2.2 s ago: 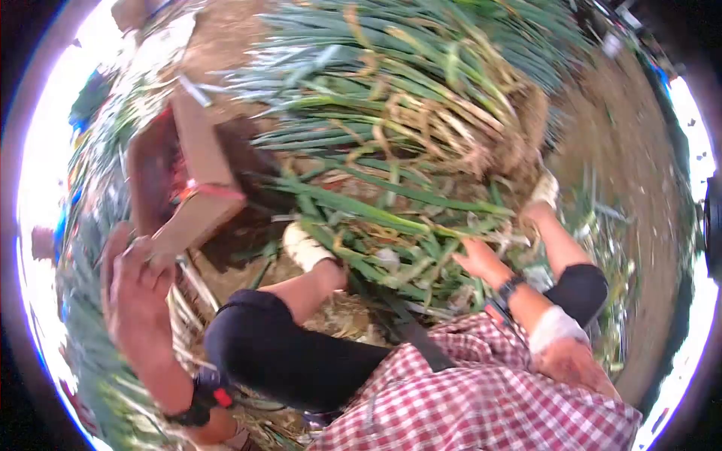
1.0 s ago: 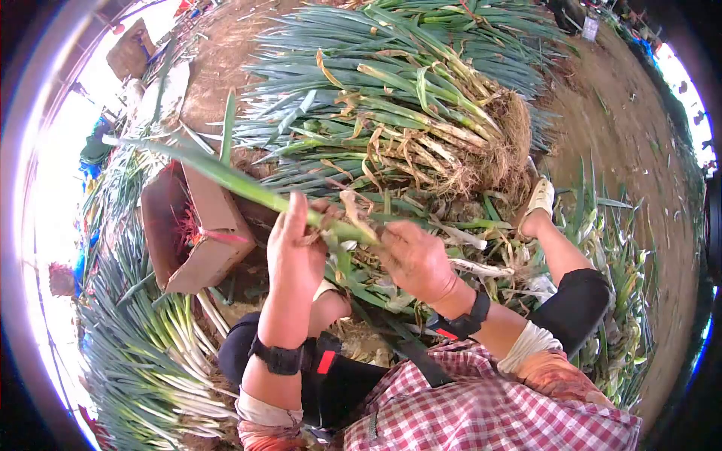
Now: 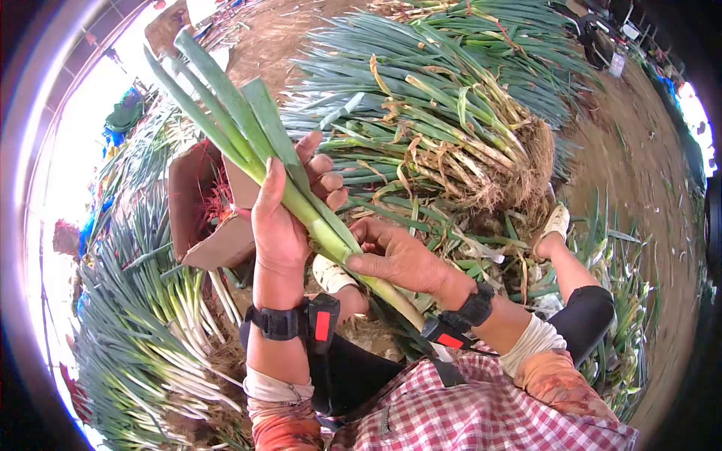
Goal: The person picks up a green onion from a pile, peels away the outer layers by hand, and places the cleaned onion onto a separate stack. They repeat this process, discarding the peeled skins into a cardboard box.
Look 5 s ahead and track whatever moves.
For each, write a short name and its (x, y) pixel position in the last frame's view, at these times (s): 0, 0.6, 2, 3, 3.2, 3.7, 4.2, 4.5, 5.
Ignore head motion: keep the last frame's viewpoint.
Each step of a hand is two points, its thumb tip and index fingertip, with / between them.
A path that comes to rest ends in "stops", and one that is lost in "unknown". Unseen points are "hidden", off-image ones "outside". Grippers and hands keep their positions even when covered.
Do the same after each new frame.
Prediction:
slender green onion: (310, 214) (312, 214) (289, 206) (264, 222) (262, 222) (282, 223) (295, 230) (302, 247) (326, 240)
left hand: (265, 157)/(312, 138) (291, 169)/(302, 162) (213, 171)/(217, 169) (213, 176)/(218, 186) (212, 178)/(216, 187) (230, 164)/(242, 183) (228, 174)/(260, 188) (237, 188)/(273, 209) (279, 194)/(320, 228)
right hand: (347, 263)/(345, 248) (409, 275)/(409, 267) (458, 245)/(482, 211) (330, 253)/(343, 232) (324, 251)/(337, 243) (345, 235)/(346, 240) (345, 248)/(344, 266) (343, 272)/(342, 286) (356, 267)/(361, 272)

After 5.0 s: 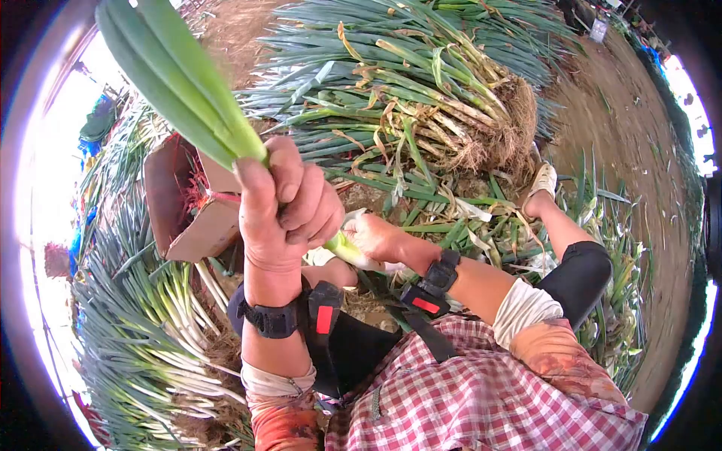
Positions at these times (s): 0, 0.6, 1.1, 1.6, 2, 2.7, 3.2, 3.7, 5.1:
slender green onion: (299, 209) (282, 207) (296, 206) (313, 180) (252, 182) (250, 216) (254, 219) (259, 229) (277, 230)
left hand: (231, 155)/(281, 189) (210, 144)/(262, 193) (203, 147)/(270, 185) (286, 120)/(318, 140) (194, 132)/(218, 144) (134, 184)/(158, 185) (148, 170)/(171, 164) (138, 191)/(159, 195) (156, 187)/(175, 180)
right hand: (336, 237)/(343, 242) (332, 225)/(321, 254) (347, 235)/(342, 253) (339, 211)/(339, 200) (389, 317)/(388, 299) (462, 209)/(468, 215) (425, 199)/(420, 180) (444, 219)/(444, 230) (442, 250)/(423, 206)

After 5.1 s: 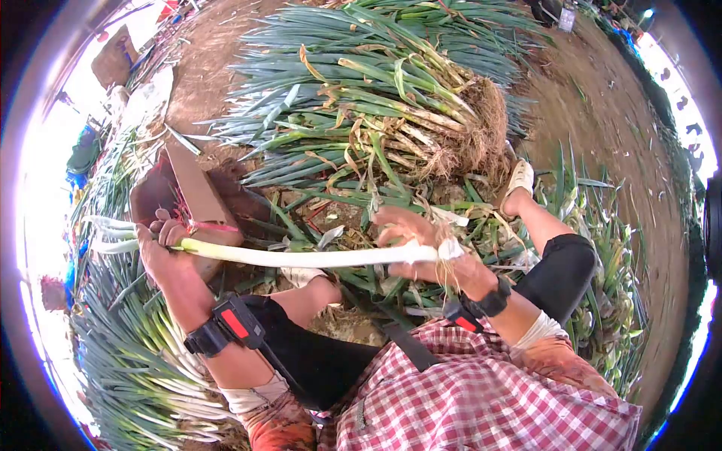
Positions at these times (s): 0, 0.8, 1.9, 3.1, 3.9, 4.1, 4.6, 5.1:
slender green onion: (254, 256) (155, 232) hidden hidden hidden hidden hidden hidden
left hand: (140, 223)/(156, 216) (112, 213)/(110, 201) (202, 313)/(200, 303) (168, 269)/(172, 268) (308, 237)/(313, 238) (353, 235)/(357, 236) (413, 292)/(414, 294) (263, 375)/(265, 369)
right hand: (401, 263)/(382, 222) (441, 290)/(452, 287) (452, 295)/(459, 273) (412, 280)/(419, 258) (538, 279)/(532, 243) (563, 218)/(558, 202) (536, 292)/(534, 288) (518, 285)/(517, 277)

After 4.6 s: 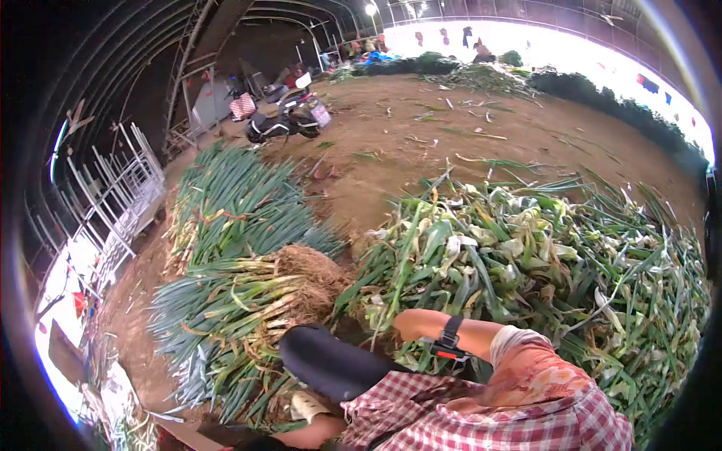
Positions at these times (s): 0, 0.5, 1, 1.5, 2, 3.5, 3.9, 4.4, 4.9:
green onion with roots: hidden hidden hidden hidden hidden (249, 315) (246, 322) (191, 327) (221, 373)
thick green onion with roots: hidden hidden hidden hidden hidden hidden hidden (205, 343) (250, 379)
left hand: (333, 409)/(338, 409) outside outside outside outside (180, 374)/(187, 369) (209, 371)/(217, 368) (246, 376)/(260, 367) (284, 377)/(297, 377)
right hand: (403, 336)/(404, 333) (391, 344)/(390, 340) (420, 334)/(418, 332) (436, 329)/(430, 330) (418, 336)/(421, 334) (296, 315)/(294, 304) (287, 308)/(288, 298) (229, 321)/(241, 323) (276, 383)/(288, 382)

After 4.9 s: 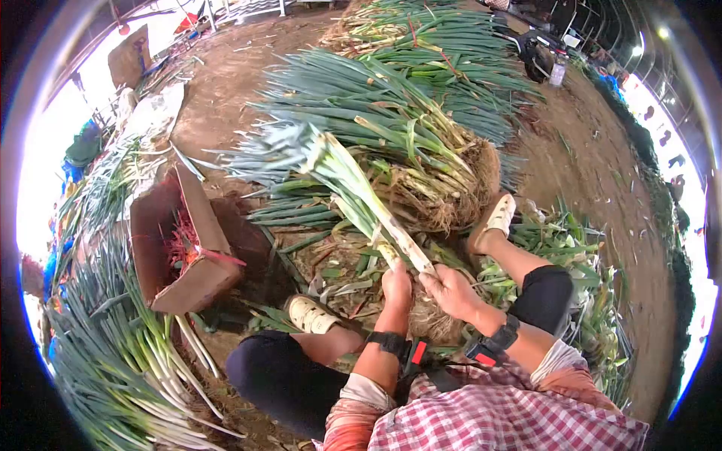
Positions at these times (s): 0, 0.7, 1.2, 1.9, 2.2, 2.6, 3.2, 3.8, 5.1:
green onion with roots: (370, 205) (379, 251) (386, 253) (376, 232) (375, 246) (364, 241) (367, 241) (385, 232) (313, 244)
thick green onion with roots: (363, 225) hidden hidden (381, 236) stops
left hand: (398, 256)/(410, 267) (355, 239)/(372, 241) (364, 235)/(370, 234) (424, 329)/(426, 324) (356, 253)/(359, 254) (364, 249)/(358, 251) (375, 243)/(375, 254) (462, 290)/(452, 278) (332, 248)/(336, 252)
right hand: (424, 275)/(428, 281) (431, 312)/(425, 322) (440, 312)/(438, 322) (433, 278)/(424, 294) (427, 298)/(425, 309) (421, 305)/(419, 307) (425, 311)/(426, 304) (441, 296)/(432, 297) (460, 326)/(462, 328)

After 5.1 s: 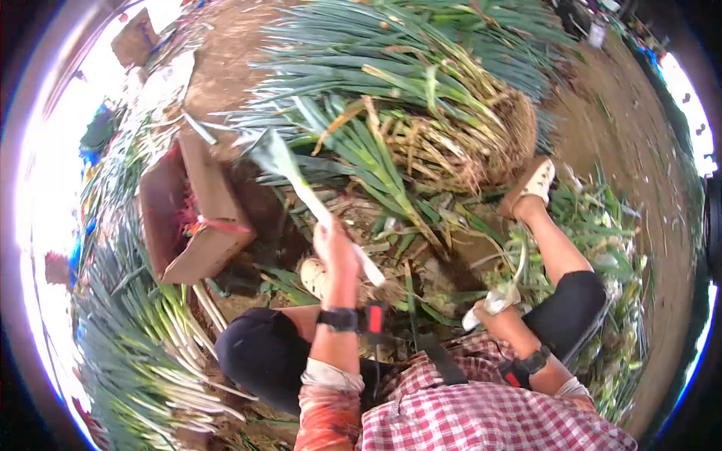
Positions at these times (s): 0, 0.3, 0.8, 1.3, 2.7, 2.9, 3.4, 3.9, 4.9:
green onion with roots: (316, 209) (245, 191) (152, 328) hidden hidden hidden hidden hidden hidden
thick green onion with roots: (400, 203) (400, 203) (400, 203) (398, 199) (339, 231) (343, 215) (353, 197) (373, 191) (335, 234)
left hand: (335, 214)/(338, 218) (276, 245)/(281, 239) (149, 346)/(143, 346) (186, 241)/(205, 216) (312, 216)/(306, 207) (352, 237)/(355, 230) (348, 228)/(372, 234) (426, 294)/(422, 294) (418, 240)/(412, 241)
right hand: (477, 310)/(479, 310) (452, 329)/(455, 315) (446, 321)/(450, 307) (432, 233)/(437, 228) (424, 307)/(431, 287) (410, 295)/(413, 299) (436, 270)/(418, 285) (434, 259)/(418, 270) (407, 295)/(412, 282)

